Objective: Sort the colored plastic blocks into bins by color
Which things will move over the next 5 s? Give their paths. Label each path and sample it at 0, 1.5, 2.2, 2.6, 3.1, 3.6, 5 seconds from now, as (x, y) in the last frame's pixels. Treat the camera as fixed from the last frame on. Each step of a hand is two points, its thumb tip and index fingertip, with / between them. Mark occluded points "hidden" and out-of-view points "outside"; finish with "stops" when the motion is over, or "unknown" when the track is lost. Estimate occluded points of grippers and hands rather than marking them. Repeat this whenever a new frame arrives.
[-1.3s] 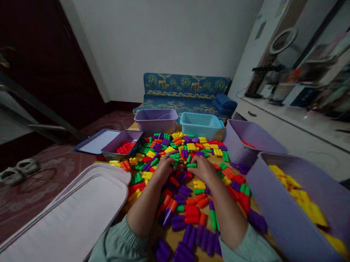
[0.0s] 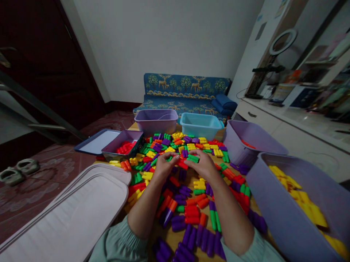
bunch of green blocks: (193, 159) hidden (178, 159) (182, 160) (189, 143) (201, 116) hidden
left hand: (181, 156)/(178, 157) (183, 162)/(180, 159) (164, 143)/(180, 144) (175, 146)/(184, 145) (191, 134)/(191, 135) (199, 102)/(200, 107) (160, 249)/(180, 211)

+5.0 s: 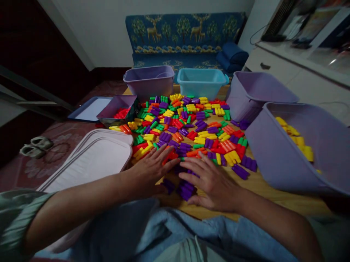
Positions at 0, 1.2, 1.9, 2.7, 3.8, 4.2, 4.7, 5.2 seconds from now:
pile of mixed colored blocks: (185, 135) (185, 129) (186, 128) (185, 126) (184, 124) stops
right hand: (189, 198)/(180, 175) (150, 166)/(144, 163) (129, 169)/(134, 151) (169, 152)/(168, 149) (221, 144)/(232, 134) (212, 136)/(216, 130) (227, 122)/(237, 114) (219, 127)/(224, 126)

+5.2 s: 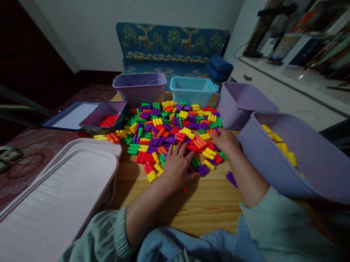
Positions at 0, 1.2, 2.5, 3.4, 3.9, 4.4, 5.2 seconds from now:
pile of mixed colored blocks: (175, 132) (167, 134) (170, 137) stops
purple block: (231, 179) (234, 178) (217, 145) (182, 130) hidden hidden hidden
bunch of red blocks: hidden hidden hidden (162, 131) (168, 128) (175, 124) (166, 132)
right hand: (211, 135)/(216, 133) (215, 157)/(216, 147) (215, 149)/(216, 138) (180, 134)/(176, 124) (171, 128)/(171, 121) (177, 125)/(178, 122) (178, 135)/(182, 137)

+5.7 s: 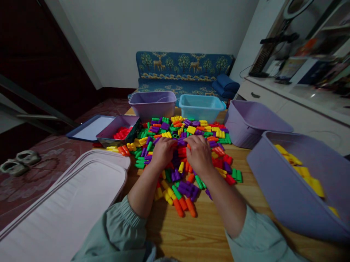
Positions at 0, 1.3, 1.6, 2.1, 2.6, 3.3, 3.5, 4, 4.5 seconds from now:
bunch of red blocks: (176, 146) (182, 143) (182, 142) (151, 127) (124, 130) hidden hidden hidden hidden
bunch of yellow blocks: (181, 167) (181, 167) (181, 167) (181, 167) (181, 167) (180, 163) stops
left hand: (172, 147)/(178, 143) (182, 146)/(184, 137) (186, 146)/(185, 139) (151, 127)/(147, 125) (138, 125)/(135, 116) (169, 143)/(168, 131) (173, 146)/(166, 133) (172, 142)/(172, 132) (170, 140)/(172, 137)
right hand: (188, 147)/(183, 141) (182, 146)/(181, 140) (183, 144)/(181, 142) (181, 143)/(182, 139) (181, 144)/(182, 140) (182, 166)/(177, 163) (180, 164)/(177, 161) stops

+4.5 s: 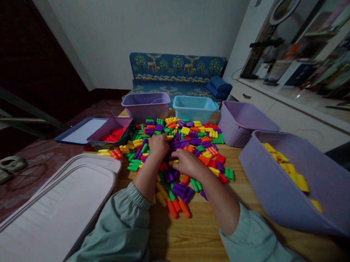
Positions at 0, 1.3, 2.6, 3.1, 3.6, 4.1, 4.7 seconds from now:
bunch of yellow blocks: (174, 162) (185, 135) hidden hidden hidden hidden hidden
bunch of orange blocks: hidden hidden hidden (200, 147) (183, 147) (181, 147) (184, 141)
left hand: (164, 141)/(166, 138) (179, 136)/(178, 144) (188, 159)/(198, 148) (183, 148)/(188, 141) (179, 142)/(186, 138) (175, 146)/(184, 136) (183, 138)/(184, 136)
right hand: (174, 164)/(171, 162) (186, 135)/(184, 138) (200, 160)/(202, 154) (196, 150)/(197, 148) (180, 150)/(181, 145) (181, 145)/(181, 146) (186, 138)/(187, 140)

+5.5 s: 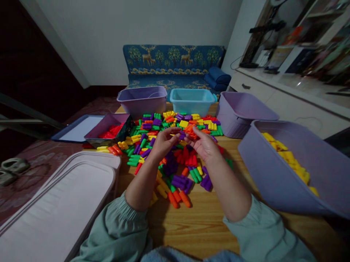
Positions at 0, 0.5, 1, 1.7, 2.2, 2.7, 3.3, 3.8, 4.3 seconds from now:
bunch of orange blocks: (191, 132) (200, 125) (242, 106) hidden hidden hidden hidden hidden hidden
small bunch of orange blocks: hidden hidden hidden (210, 143) (205, 142) (193, 138) (187, 137) (186, 131) (170, 144)
left hand: (183, 134)/(182, 130) (202, 127)/(199, 118) (229, 95)/(226, 92) (173, 146)/(176, 137) (175, 153)/(178, 149) (180, 157)/(183, 157) (179, 158)/(184, 157) (179, 136)/(176, 134) (172, 132)/(175, 133)
right hand: (192, 126)/(193, 128) (202, 122)/(203, 123) (254, 97)/(242, 93) (210, 148)/(210, 141) (205, 151)/(205, 144) (190, 147)/(191, 143) (188, 141)/(187, 141) (188, 130)/(189, 134) (177, 142)/(181, 141)

